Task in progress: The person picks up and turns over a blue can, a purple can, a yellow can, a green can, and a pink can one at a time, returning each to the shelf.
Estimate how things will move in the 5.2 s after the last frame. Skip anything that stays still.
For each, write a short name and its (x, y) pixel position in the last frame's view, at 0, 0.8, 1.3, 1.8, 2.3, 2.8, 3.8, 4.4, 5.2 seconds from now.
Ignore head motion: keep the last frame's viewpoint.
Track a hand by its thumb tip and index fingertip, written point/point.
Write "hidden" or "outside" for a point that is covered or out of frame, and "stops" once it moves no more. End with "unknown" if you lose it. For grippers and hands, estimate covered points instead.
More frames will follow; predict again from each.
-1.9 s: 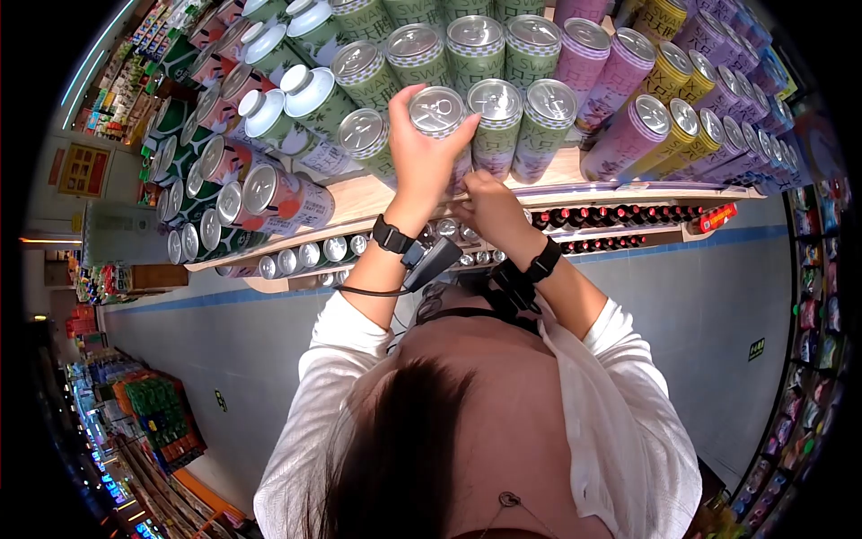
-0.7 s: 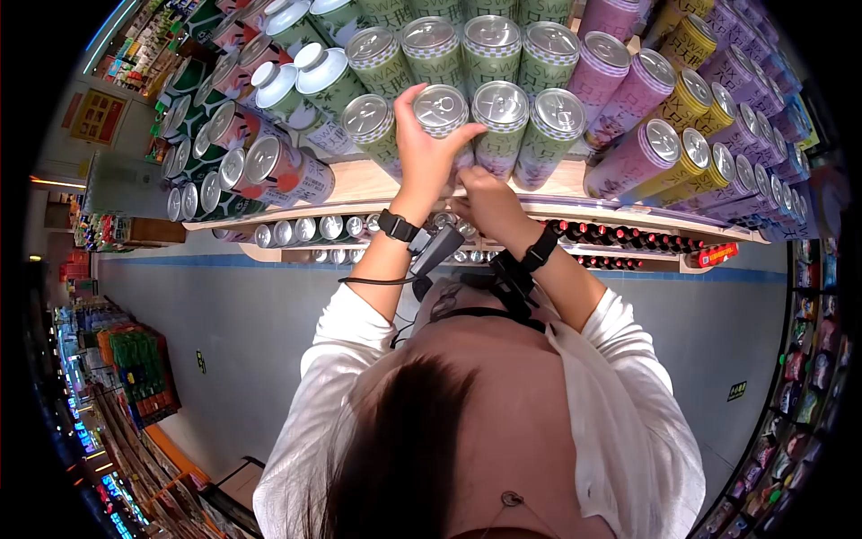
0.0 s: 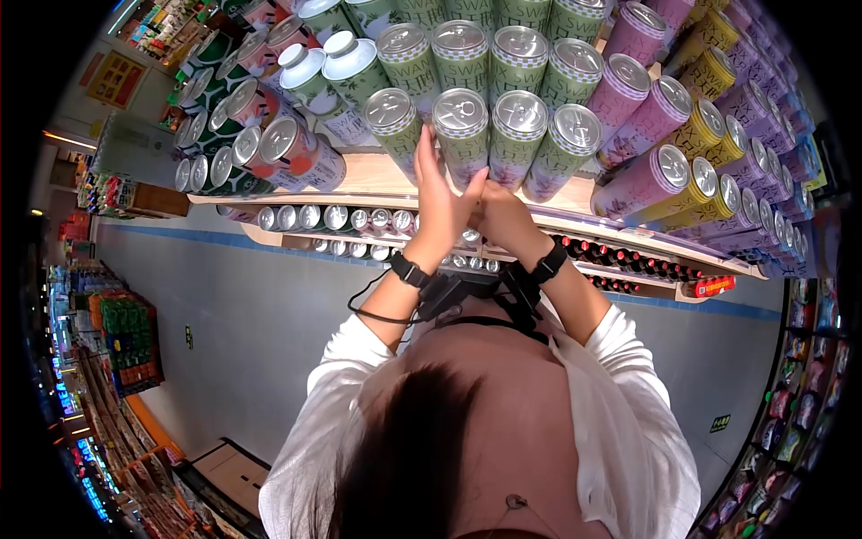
tall green can: (399, 133) (399, 140) (352, 125) (297, 148) (265, 167) (242, 170) (242, 158) (220, 177) (263, 150)
left hand: (482, 171)/(425, 128) (423, 140)/(385, 107) (362, 132)/(341, 91) (286, 184)/(301, 92) (259, 192)/(290, 133) (205, 200)/(276, 134) (218, 153)/(267, 113) (191, 156)/(266, 111) (244, 147)/(262, 108)
right hand: (463, 216)/(469, 189) (402, 195)/(424, 151) (367, 182)/(396, 130) (305, 214)/(334, 152) (283, 235)/(309, 168) (280, 256)/(286, 196) (279, 232)/(307, 170) (287, 235)/(260, 235) (283, 223)/(310, 163)

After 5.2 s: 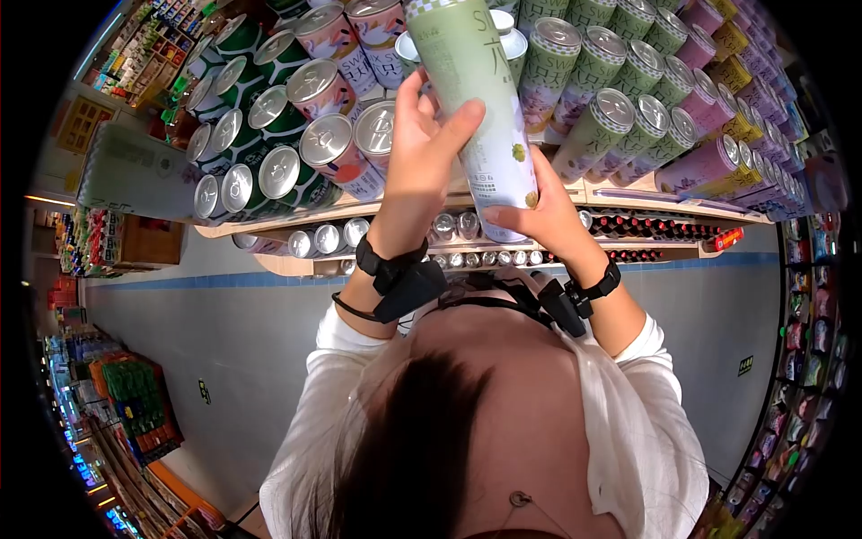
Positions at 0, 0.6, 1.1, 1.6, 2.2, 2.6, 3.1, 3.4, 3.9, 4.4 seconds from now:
tall green can: (482, 119) (496, 158) (541, 191) (581, 219) (555, 179) (555, 128) stops
left hand: (478, 106)/(439, 69) (525, 173)/(485, 114) (579, 219)/(561, 124) (620, 246)/(634, 149) (609, 199)/(593, 121) (610, 129)/(569, 78) (596, 129)/(560, 91) (595, 128)/(559, 89) (590, 136)/(552, 92) (581, 150)/(531, 96)
right hand: (486, 218)/(494, 147) (486, 236)/(487, 164) (529, 248)/(526, 178) (566, 233)/(561, 165) (574, 221)/(576, 162) (567, 201)/(571, 158) (555, 190)/(553, 174) (549, 186)/(548, 176) (550, 177)/(550, 179) (549, 186)/(551, 181)

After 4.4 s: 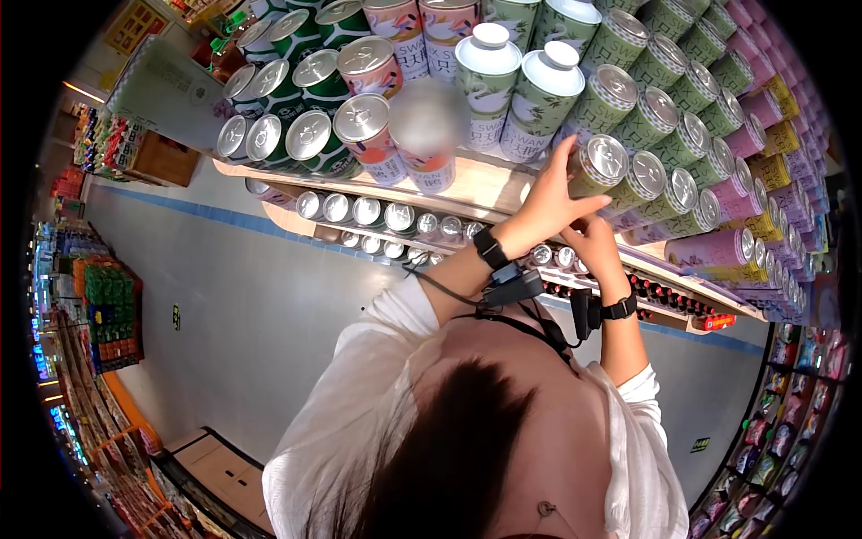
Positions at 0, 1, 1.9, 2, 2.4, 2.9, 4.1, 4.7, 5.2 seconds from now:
pink and white swan can: (428, 140) (426, 144) (440, 166) (450, 166) (468, 163) (491, 152) (440, 152) (350, 201) (327, 212)
left hand: (603, 204)/(572, 137) (412, 248)/(407, 227) (436, 237)/(401, 173) (457, 252)/(410, 173) (487, 240)/(442, 170) (501, 231)/(469, 160) (447, 206)/(428, 138) (367, 282)/(366, 191) (353, 282)/(338, 189)
right hand: (561, 226)/(565, 221) (406, 174)/(449, 123) (451, 159)/(434, 116) (458, 160)/(438, 118) (477, 142)/(454, 114) (520, 113)/(474, 96) (450, 131)/(461, 78) (321, 268)/(354, 142) (280, 256)/(341, 161)

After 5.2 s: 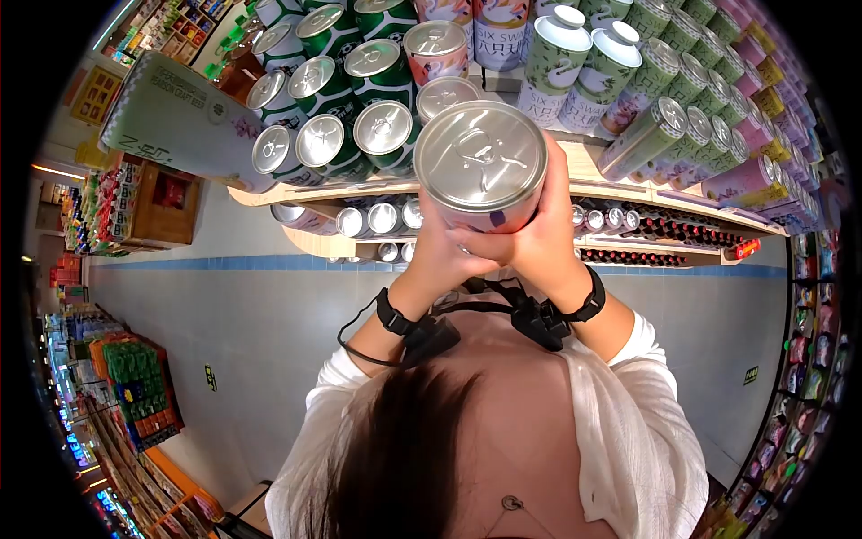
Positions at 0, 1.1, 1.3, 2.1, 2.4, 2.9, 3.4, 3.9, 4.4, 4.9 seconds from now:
pink and white swan can: (481, 187) (523, 149) (535, 140) (526, 121) (523, 120) (512, 121) (511, 121) (511, 121) (513, 117) (509, 128)
left hand: (502, 265)/(451, 173) (530, 205)/(480, 132) (532, 194)/(490, 115) (522, 130)/(556, 67) (525, 132)/(542, 74) (520, 137)/(534, 76) (521, 136)/(531, 75) (522, 134)/(529, 78) (524, 136)/(533, 73) (480, 118)/(453, 59)
right hand: (453, 242)/(518, 124) (486, 186)/(545, 115) (512, 169)/(548, 104) (532, 146)/(525, 78) (528, 144)/(519, 81) (523, 146)/(509, 86) (522, 143)/(506, 85) (523, 143)/(508, 86) (542, 146)/(531, 94) (520, 120)/(526, 53)

